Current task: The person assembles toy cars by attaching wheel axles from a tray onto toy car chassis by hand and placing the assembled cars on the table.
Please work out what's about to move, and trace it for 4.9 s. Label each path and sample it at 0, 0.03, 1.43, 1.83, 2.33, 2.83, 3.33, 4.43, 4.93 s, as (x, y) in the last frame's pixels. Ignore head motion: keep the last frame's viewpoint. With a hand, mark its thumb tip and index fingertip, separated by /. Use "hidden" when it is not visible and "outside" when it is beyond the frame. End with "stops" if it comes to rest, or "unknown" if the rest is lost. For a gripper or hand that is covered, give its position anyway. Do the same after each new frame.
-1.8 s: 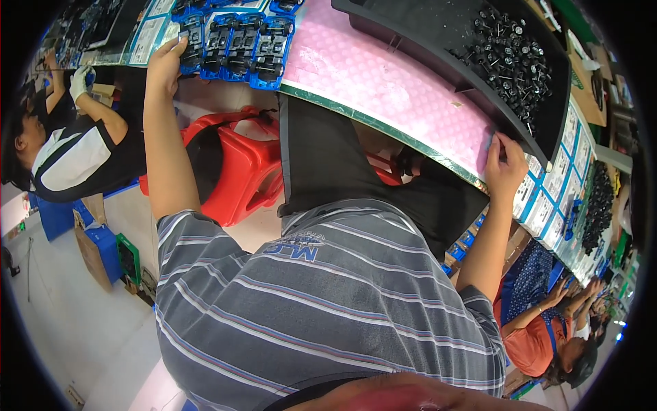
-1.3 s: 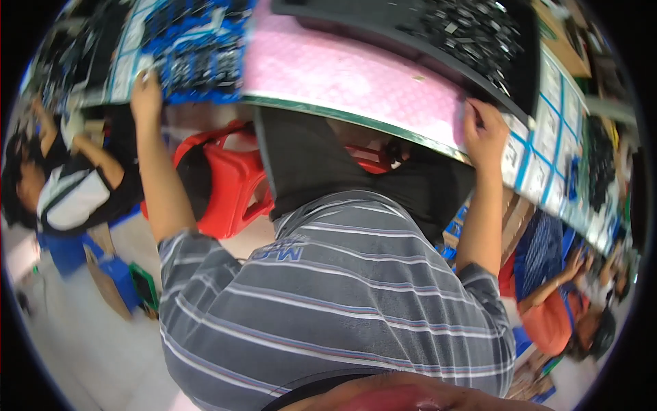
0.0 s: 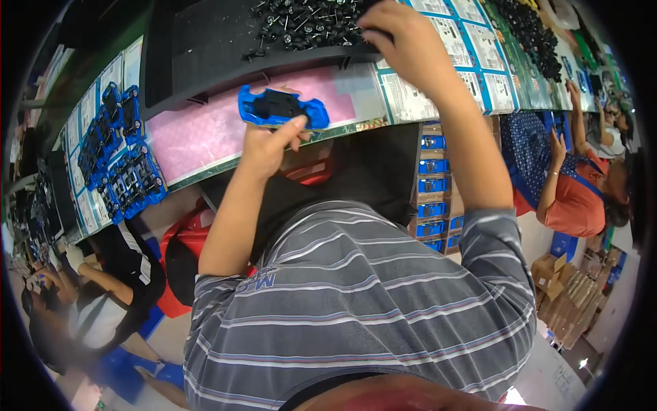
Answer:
blue toy car with black chassis: (282, 108) (280, 106) (294, 106) (292, 106) (290, 104) (294, 101) (292, 104) (268, 114) (111, 219)
axle with black wheels: (362, 24) (362, 24) (310, 106) (310, 106) (310, 105) (312, 104) (310, 107) (283, 113) (126, 225)
axle with black wheels: hidden hidden hidden hidden hidden (348, 12) (333, 35) (237, 124) (94, 213)
left hand: (302, 120)/(298, 97) (300, 118)/(296, 98) (305, 125)/(293, 98) (305, 122)/(292, 99) (304, 120)/(296, 101) (308, 124)/(298, 102) (305, 125)/(292, 102) (274, 134)/(262, 101) (106, 227)/(103, 211)
right hand: (366, 31)/(367, 19) (364, 27)/(362, 16) (310, 123)/(306, 86) (317, 93)/(315, 51) (322, 15)/(320, 7) (357, 10)/outside (336, 38)/(342, 26) (346, 76)/(351, 76) (359, 73)/(366, 74)

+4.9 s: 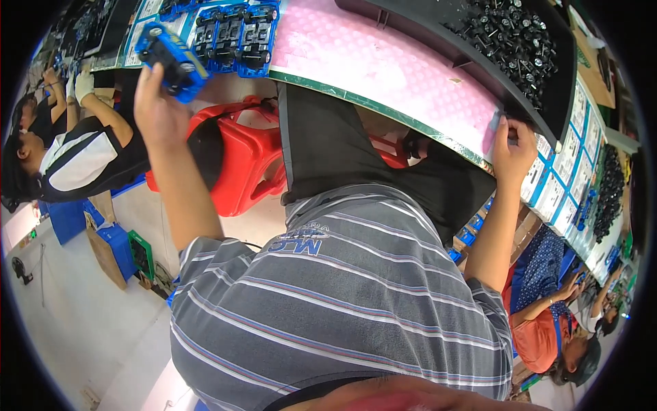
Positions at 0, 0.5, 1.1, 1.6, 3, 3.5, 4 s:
blue toy car with black chassis: (170, 62) (184, 43) (186, 35) hidden hidden hidden hidden
blue toy car with black chassis: (583, 211) (583, 211) (583, 211) (582, 201) (450, 93) stops
axle with black wheels: (182, 78) (182, 59) hidden hidden hidden hidden hidden
axle with black wheels: (152, 44) (185, 28) hidden hidden hidden hidden hidden
left hand: (157, 68)/(165, 48) (171, 40)/(176, 40) (162, 36)/(152, 32) (377, 67)/(379, 47) (455, 98)/(458, 97) (447, 93)/(452, 94) (454, 97)/(460, 96)
right hand: (505, 118)/(508, 123) (504, 118)/(506, 122) (529, 151)/(532, 154) (577, 204)/(587, 212) (469, 108)/(476, 106) (518, 67)/(526, 57) (534, 82)/(536, 80)

